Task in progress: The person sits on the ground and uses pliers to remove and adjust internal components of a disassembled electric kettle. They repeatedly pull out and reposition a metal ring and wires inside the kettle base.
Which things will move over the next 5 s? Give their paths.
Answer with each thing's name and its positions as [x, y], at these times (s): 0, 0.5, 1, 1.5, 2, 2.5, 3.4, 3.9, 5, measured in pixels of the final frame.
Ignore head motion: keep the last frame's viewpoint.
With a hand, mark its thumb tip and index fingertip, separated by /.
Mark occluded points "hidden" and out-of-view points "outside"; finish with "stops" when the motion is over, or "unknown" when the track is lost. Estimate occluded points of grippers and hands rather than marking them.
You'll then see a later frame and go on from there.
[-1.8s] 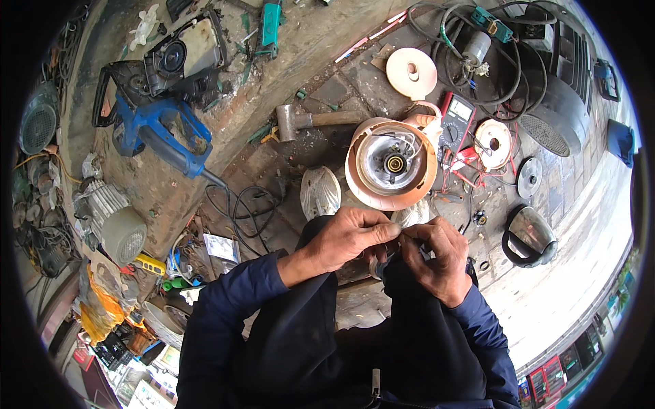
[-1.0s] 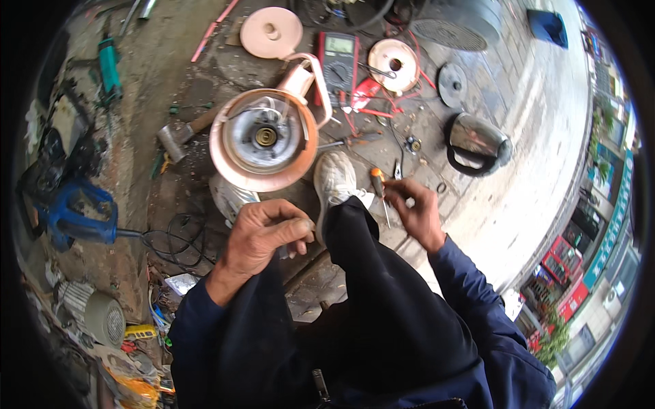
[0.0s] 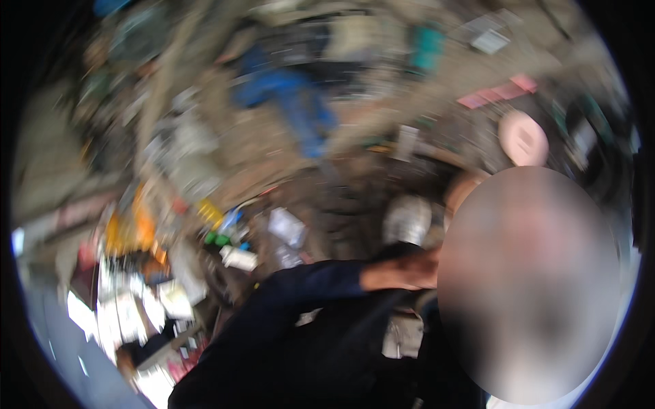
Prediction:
black-handled needle-nose pliers: hidden hidden hidden hidden hidden hidden [525, 288] [535, 263] [523, 254]
left hand: [471, 284]/[480, 279] [484, 236]/[476, 236] [484, 235]/[471, 234] [485, 236]/[477, 235] [488, 243]/[483, 242] [499, 251]/[496, 253] [464, 239]/[467, 227] [483, 234]/[490, 213] [482, 231]/[489, 209]
right hand: [501, 317]/[501, 313] [511, 311]/[513, 297] [495, 297]/[491, 290] [499, 298]/[494, 292] [504, 305]/[498, 298] [513, 313]/[507, 304] [518, 308]/[512, 309] [525, 271]/[526, 282] [515, 265]/[517, 278]

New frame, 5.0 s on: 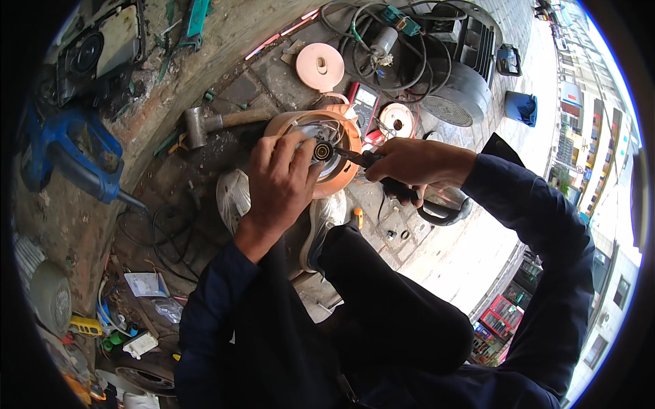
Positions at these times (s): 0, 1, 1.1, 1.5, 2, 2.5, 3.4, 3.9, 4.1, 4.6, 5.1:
black-handled needle-nose pliers: [370, 162] [368, 160] [368, 160] [368, 160] [369, 160] [370, 158] [368, 162] [361, 169] [354, 170] [355, 178] [378, 213]
left hand: [317, 165]/[313, 141] [314, 166]/[312, 140] [314, 166]/[311, 140] [313, 166]/[312, 141] [313, 166]/[312, 141] [314, 166]/[311, 142] [315, 166]/[312, 141] [316, 166]/[311, 141] [314, 166]/[313, 142] [313, 167]/[313, 143] [336, 198]/[343, 168]
right hand: [370, 175]/[379, 185] [371, 170]/[374, 179] [370, 170]/[374, 180] [370, 168]/[375, 180] [370, 164]/[372, 180] [368, 163]/[373, 179] [364, 162]/[368, 183] [369, 158]/[356, 178] [366, 156]/[343, 173] [369, 177]/[341, 193] [387, 228]/[378, 232]

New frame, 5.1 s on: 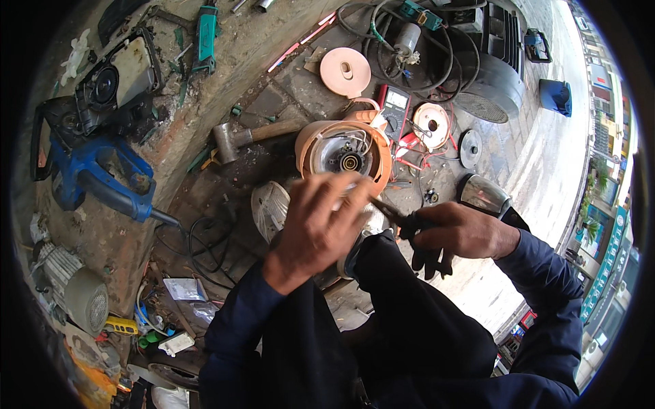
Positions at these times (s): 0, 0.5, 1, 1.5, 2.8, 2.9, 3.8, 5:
black-handled needle-nose pliers: [409, 225] [403, 216] [415, 192] [396, 161] [387, 159] [387, 159] [386, 161] [382, 158]
left hand: [366, 210]/[370, 181] [374, 225]/[381, 202] [380, 209]/[380, 186] [350, 178]/[353, 156] [353, 177]/[351, 160] [353, 177]/[350, 160] [353, 176]/[353, 158] [353, 176]/[354, 156]
right hand: [418, 240]/[410, 243] [438, 221]/[436, 180] [457, 182]/[448, 160] [417, 169]/[411, 141] [396, 167]/[383, 146] [402, 166]/[383, 145] [391, 170]/[379, 152] [400, 170]/[392, 141]

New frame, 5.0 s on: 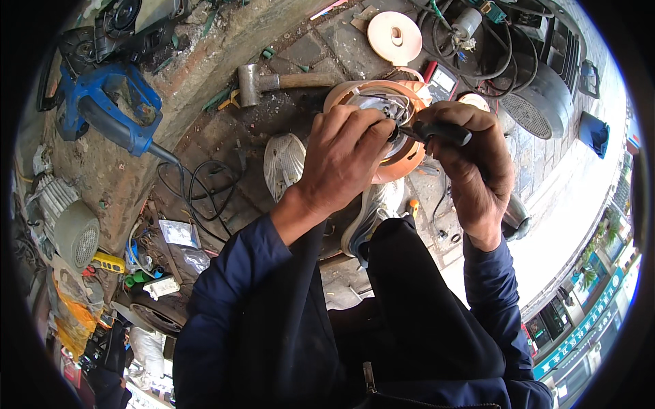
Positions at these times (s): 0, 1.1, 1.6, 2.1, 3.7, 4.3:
black-handled needle-nose pliers: [427, 132] [425, 136] [432, 133] [437, 135] [434, 140] [434, 143]
right hand: [443, 152]/[443, 115] [442, 154]/[433, 120] [460, 141]/[465, 108] [469, 155]/[480, 118] [465, 154]/[466, 139] [462, 154]/[466, 141]

